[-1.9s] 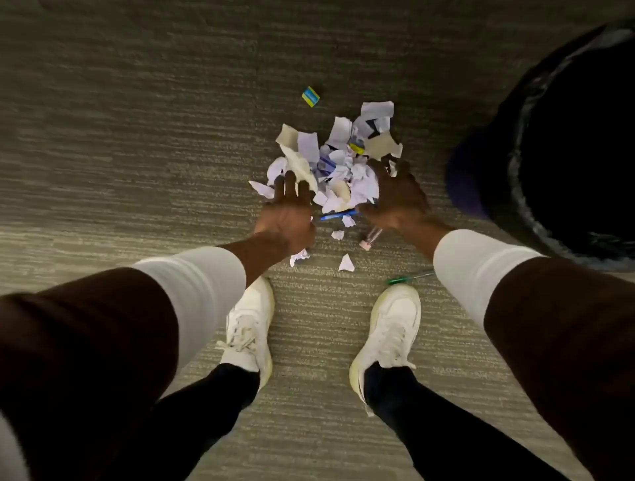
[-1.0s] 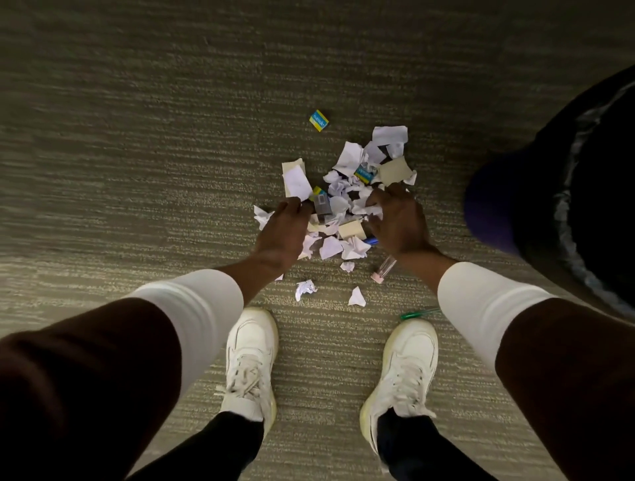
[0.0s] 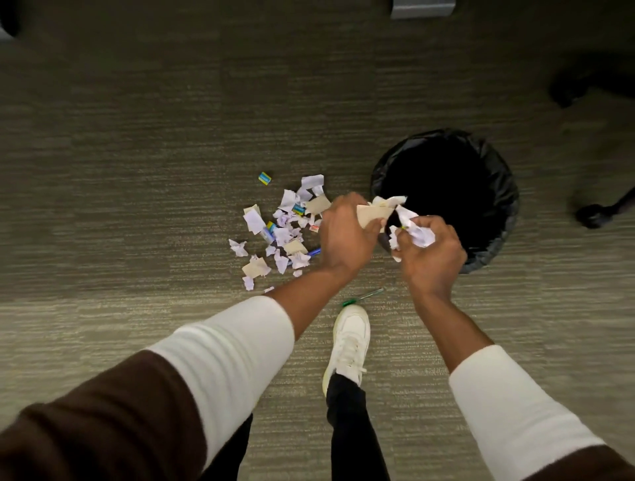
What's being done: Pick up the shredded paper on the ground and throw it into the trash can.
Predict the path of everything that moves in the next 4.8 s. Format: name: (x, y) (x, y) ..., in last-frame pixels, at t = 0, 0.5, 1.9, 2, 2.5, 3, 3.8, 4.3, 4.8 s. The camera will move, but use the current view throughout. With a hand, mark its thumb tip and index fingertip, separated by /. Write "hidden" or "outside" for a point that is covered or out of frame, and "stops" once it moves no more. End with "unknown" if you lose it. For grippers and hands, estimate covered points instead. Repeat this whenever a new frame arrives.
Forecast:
handful of white and beige paper scraps: (377, 210) (426, 203) hidden hidden hidden hidden hidden hidden hidden
handful of white paper scraps: (415, 232) (448, 206) hidden hidden hidden hidden hidden hidden hidden
handful of white and beige paper scraps: (255, 266) (255, 266) (257, 263) (256, 264) (251, 262) (284, 243) (422, 210) hidden hidden
handful of white paper scraps: hidden (298, 245) (265, 252) (264, 251) (272, 252) (322, 237) (456, 221) hidden hidden
left hand: (378, 221)/(364, 210) (427, 233)/(418, 203) (255, 265)/(257, 249) (251, 260)/(257, 249) (246, 266)/(245, 261) (283, 249)/(279, 245) (428, 229)/(414, 202) (316, 278)/(315, 281) (260, 298)/(245, 284)
right hand: (402, 231)/(413, 225) (436, 220)/(448, 207) (274, 253)/(260, 231) (272, 250)/(258, 230) (282, 246)/(276, 240) (321, 247)/(318, 241) (441, 214)/(451, 207) (349, 265)/(352, 251) (296, 311)/(305, 285)

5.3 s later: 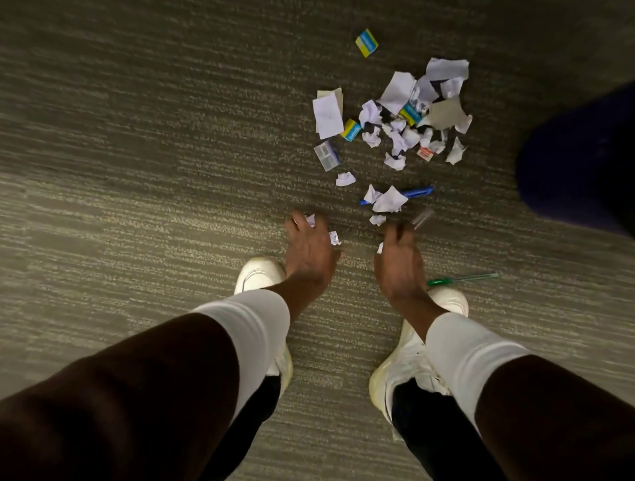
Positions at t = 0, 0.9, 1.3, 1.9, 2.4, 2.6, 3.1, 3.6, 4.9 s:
handful of white paper scraps: (329, 235) (337, 232) (361, 230) (421, 224) outside outside hidden hidden hidden
handful of white paper scraps: (379, 210) (366, 198) (380, 214) (497, 250) outside outside hidden hidden hidden
handful of white and beige paper scraps: (446, 114) (446, 114) (446, 114) (446, 114) (446, 114) (446, 114) (446, 114) (446, 114) (421, 129)
left hand: (341, 251)/(319, 222) (329, 233)/(337, 203) (331, 227)/(340, 212) (419, 223)/(415, 212) outside outside outside (382, 203)/(340, 178) (362, 168)/(364, 155)
right hand: (381, 256)/(388, 226) (366, 206)/(362, 172) (374, 218)/(376, 206) (468, 254)/(477, 249) outside outside outside (471, 182)/(507, 148) (423, 138)/(431, 115)

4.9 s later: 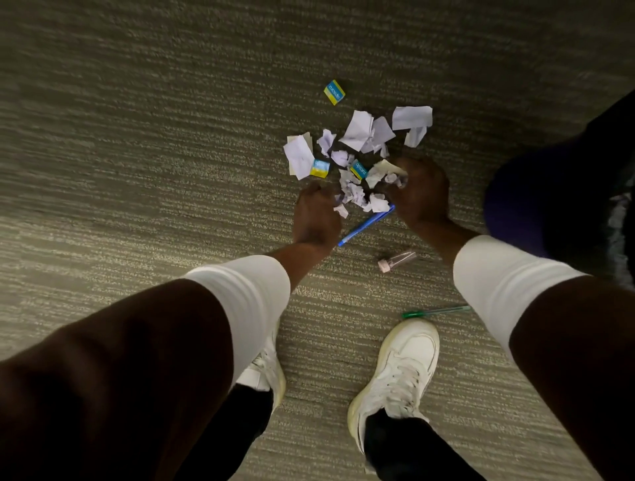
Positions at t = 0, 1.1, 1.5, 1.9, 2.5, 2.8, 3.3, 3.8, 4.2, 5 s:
blue and yellow eraser sleeve: (358, 170) (358, 170) (358, 170) (358, 170) (358, 170) (358, 170) (358, 170) (358, 170) (345, 189) (571, 273)
handful of white paper scraps: (340, 207) outside hidden hidden hidden hidden hidden hidden hidden hidden
handful of white and beige paper scraps: (386, 174) outside hidden hidden hidden hidden hidden hidden hidden hidden
handful of white and beige paper scraps: (299, 156) (299, 156) (299, 156) (299, 156) (299, 156) (299, 156) (300, 154) (303, 149) (305, 163) (483, 223)
handful of white paper scraps: hidden (363, 194) (363, 194) (363, 194) (363, 194) (363, 194) (372, 188) (346, 187) (337, 193) (550, 299)
left hand: (331, 211)/(333, 198) outside outside (446, 263)/(459, 260) (326, 239)/(305, 217) (315, 227)/(318, 222) (292, 169)/(295, 165) (299, 169)/(299, 158) (297, 171)/(301, 165) (514, 249)/(501, 252)
right hand: (386, 184)/(394, 162) outside outside (535, 292)/(536, 284) (431, 248)/(446, 230) (429, 240)/(429, 236) (373, 178)/(386, 164) (335, 194)/(349, 146) (351, 187)/(346, 169) (551, 286)/(565, 266)

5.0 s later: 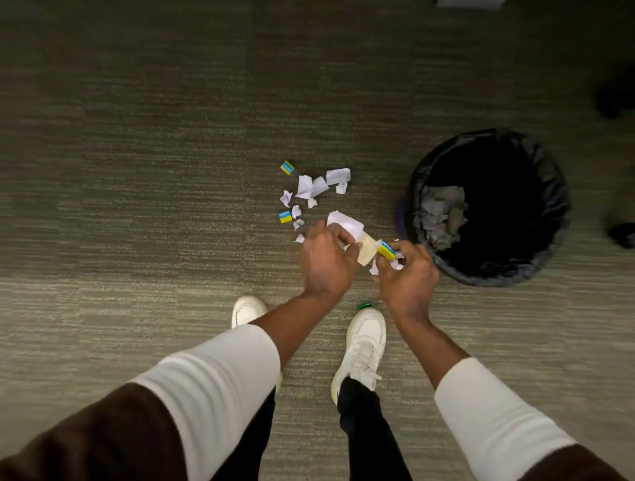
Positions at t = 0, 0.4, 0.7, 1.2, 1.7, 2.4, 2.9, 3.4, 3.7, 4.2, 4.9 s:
blue and yellow eraser sleeve: (386, 250) (485, 239) hidden hidden hidden hidden hidden hidden hidden hidden hidden
handful of white and beige paper scraps: (352, 234) (444, 229) hidden hidden hidden hidden hidden hidden hidden hidden hidden
handful of white paper scraps: (385, 264) (470, 257) (486, 239) hidden hidden hidden hidden hidden hidden hidden hidden
handful of white paper scraps: (297, 218) (297, 218) (297, 218) (297, 218) (297, 218) (293, 213) (293, 224) (292, 238) (324, 222) (451, 216) hidden
handful of white paper scraps: (320, 184) (320, 184) (320, 184) (320, 184) (320, 184) (313, 188) (317, 213) (324, 216) (362, 222) (475, 215) hidden
left hand: (358, 243)/(352, 245) (449, 240)/(439, 240) (482, 231)/(474, 226) (414, 239)/(417, 238) (300, 242)/(294, 239) (302, 237)/(298, 204) (284, 229)/(292, 218) (277, 244)/(286, 230) (312, 234)/(318, 223) (450, 220)/(445, 221) (414, 269)/(410, 266)
right hand: (381, 257)/(385, 247) (475, 243)/(480, 245) (501, 235)/(500, 233) (443, 258)/(439, 254) (328, 238)/(344, 213) (302, 209)/(297, 181) (317, 209)/(314, 209) (323, 214)/(322, 210) (358, 224)/(361, 220) (475, 219)/(476, 224) (438, 240)/(429, 234)

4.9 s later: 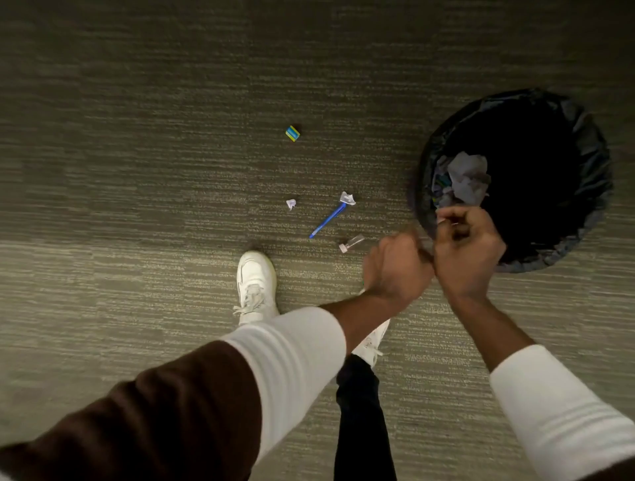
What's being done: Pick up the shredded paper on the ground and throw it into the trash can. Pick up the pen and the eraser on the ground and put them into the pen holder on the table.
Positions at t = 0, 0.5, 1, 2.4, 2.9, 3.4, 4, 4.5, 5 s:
green-capped pen: (383, 279) (383, 279) (383, 279) (383, 279) (383, 279) (383, 279) (383, 279) (379, 279) (384, 259)
blue and yellow eraser sleeve: (293, 133) (293, 133) (297, 138) (350, 195) (465, 185) hidden hidden hidden hidden
crumpled white paper scrap: (347, 198) (347, 198) (344, 200) (393, 247) (512, 232) hidden hidden hidden hidden
left hand: (422, 254)/(419, 250) (283, 188)/(280, 181) (284, 163)/(300, 131) (349, 198)/(353, 195) (478, 192)/(467, 181) (468, 184)/(460, 184) (324, 237)/(316, 228) (325, 228)/(317, 221) (309, 235)/(311, 225)
right hand: (452, 223)/(443, 216) (344, 214)/(350, 200) (345, 202)/(345, 198) (381, 250)/(383, 242) (495, 227)/(502, 224) (494, 241)/(487, 235) (407, 280)/(392, 274) (394, 274)/(387, 270) (388, 272)/(388, 264)

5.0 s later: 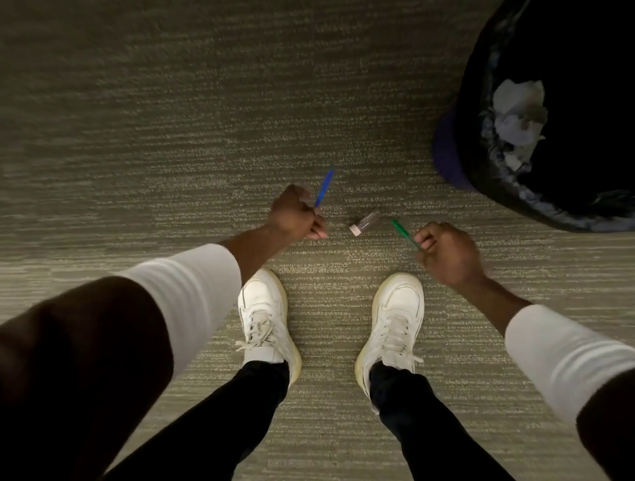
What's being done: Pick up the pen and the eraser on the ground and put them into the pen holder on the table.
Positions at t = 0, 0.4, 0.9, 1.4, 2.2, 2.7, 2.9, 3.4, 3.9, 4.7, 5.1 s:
blue pen: (321, 191) (345, 228) (324, 246) (290, 236) (294, 248) (118, 262) hidden hidden hidden hidden hidden
green-capped pen: (410, 238) (365, 234) (333, 230) (296, 218) (311, 225) (236, 184) (44, 80) hidden hidden hidden hidden
small clear tube with pink cap: (364, 223) (364, 223) (364, 223) (357, 229) (393, 302) hidden hidden hidden hidden hidden hidden
left hand: (309, 216)/(311, 202) (346, 246)/(348, 243) (325, 265)/(323, 257) (290, 253)/(292, 248) (278, 288)/(286, 273) unknown
right hand: (418, 254)/(417, 243) (357, 245)/(367, 237) (361, 256)/(363, 250) (365, 231)/(354, 214) (385, 317)/(411, 306) unknown

